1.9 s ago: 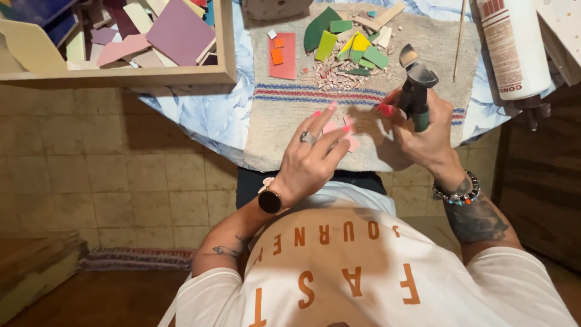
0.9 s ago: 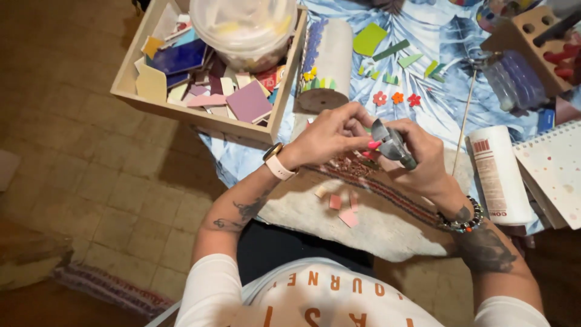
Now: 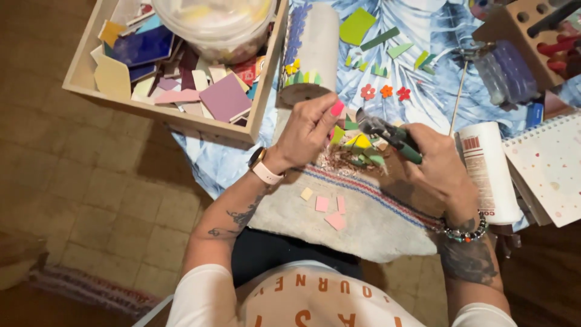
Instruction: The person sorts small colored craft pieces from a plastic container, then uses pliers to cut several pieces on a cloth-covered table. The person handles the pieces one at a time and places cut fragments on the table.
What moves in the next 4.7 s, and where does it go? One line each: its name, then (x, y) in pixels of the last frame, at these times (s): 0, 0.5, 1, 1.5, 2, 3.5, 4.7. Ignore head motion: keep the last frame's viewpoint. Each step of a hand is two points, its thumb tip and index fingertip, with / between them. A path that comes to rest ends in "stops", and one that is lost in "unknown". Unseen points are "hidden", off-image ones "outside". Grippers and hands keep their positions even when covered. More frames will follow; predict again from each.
green-handled tile nipper pliers: (389, 134) (378, 139) (380, 142) (379, 139) (380, 139) (380, 142) (378, 144)
left hand: (338, 107)/(339, 125) (351, 112)/(341, 128) (350, 115)/(343, 131) (354, 119)/(348, 129) (354, 121)/(346, 132) (351, 127)/(346, 135) (351, 128)/(348, 135)

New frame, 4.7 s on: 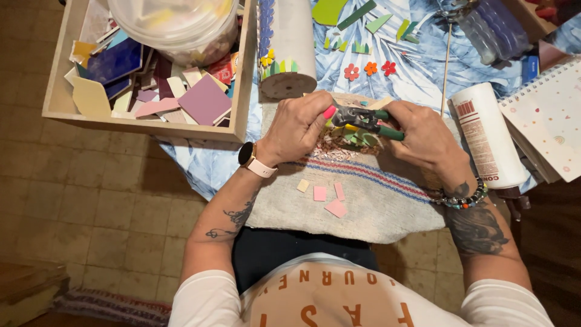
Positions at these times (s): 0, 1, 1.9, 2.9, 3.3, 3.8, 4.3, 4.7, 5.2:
left hand: (331, 109)/(331, 117) (328, 116)/(337, 117) (333, 113)/(330, 119) (331, 114)/(333, 118) (333, 112)/(331, 119) (332, 113)/(330, 121) (329, 114)/(336, 116) (333, 113)/(330, 119) (322, 121)/(338, 118)

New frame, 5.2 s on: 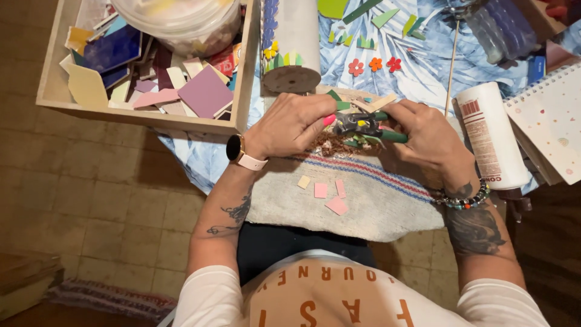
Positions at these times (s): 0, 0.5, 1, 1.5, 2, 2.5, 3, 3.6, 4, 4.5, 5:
left hand: (326, 117)/(342, 114) (329, 115)/(341, 116) (334, 102)/(335, 111) (335, 101)/(334, 111) (337, 103)/(333, 113) (335, 105)/(336, 109) (335, 104)/(335, 112) (334, 105)/(333, 114) (334, 107)/(337, 110) (334, 108)/(339, 110) (338, 103)/(336, 113)

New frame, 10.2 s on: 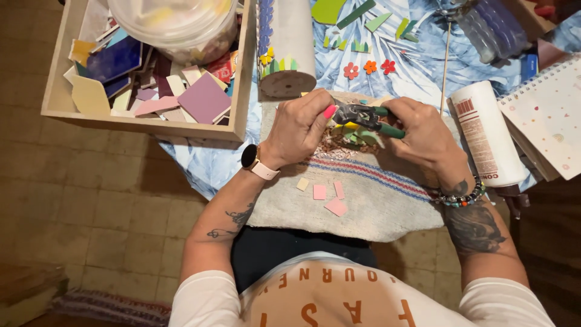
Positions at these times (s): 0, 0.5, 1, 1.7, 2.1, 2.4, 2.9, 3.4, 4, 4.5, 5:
left hand: (332, 108)/(330, 115) (332, 110)/(329, 116) (329, 112)/(331, 117) (328, 112)/(332, 115) (327, 114)/(332, 115) (326, 116)/(334, 115) (325, 115)/(337, 114) (324, 118)/(337, 115) (324, 117)/(337, 114) (323, 115)/(338, 112) (326, 111)/(335, 112)

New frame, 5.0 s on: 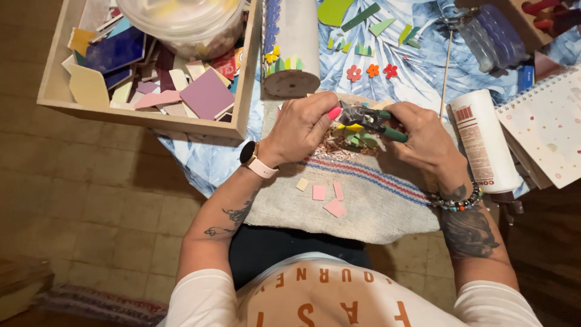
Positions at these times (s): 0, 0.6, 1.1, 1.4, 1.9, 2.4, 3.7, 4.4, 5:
green-handled tile nipper pliers: (370, 119) (369, 120) (370, 118) (386, 99) (387, 99) (385, 100) (486, 62) (490, 61) (468, 86)
left hand: (332, 112)/(341, 113) (337, 109)/(336, 115) (335, 106)/(334, 114) (339, 105)/(334, 120) (335, 97)/(345, 101) (333, 93)/(340, 105) (407, 77)/(400, 76) (412, 74)/(408, 73) (334, 162)/(330, 155)
right hand: (380, 135)/(382, 118) (380, 136)/(381, 119) (381, 132)/(381, 120) (387, 120)/(390, 107) (391, 118)/(393, 103) (392, 117)/(393, 104) (463, 79)/(456, 86) (470, 71)/(457, 80) (451, 90)/(452, 82)

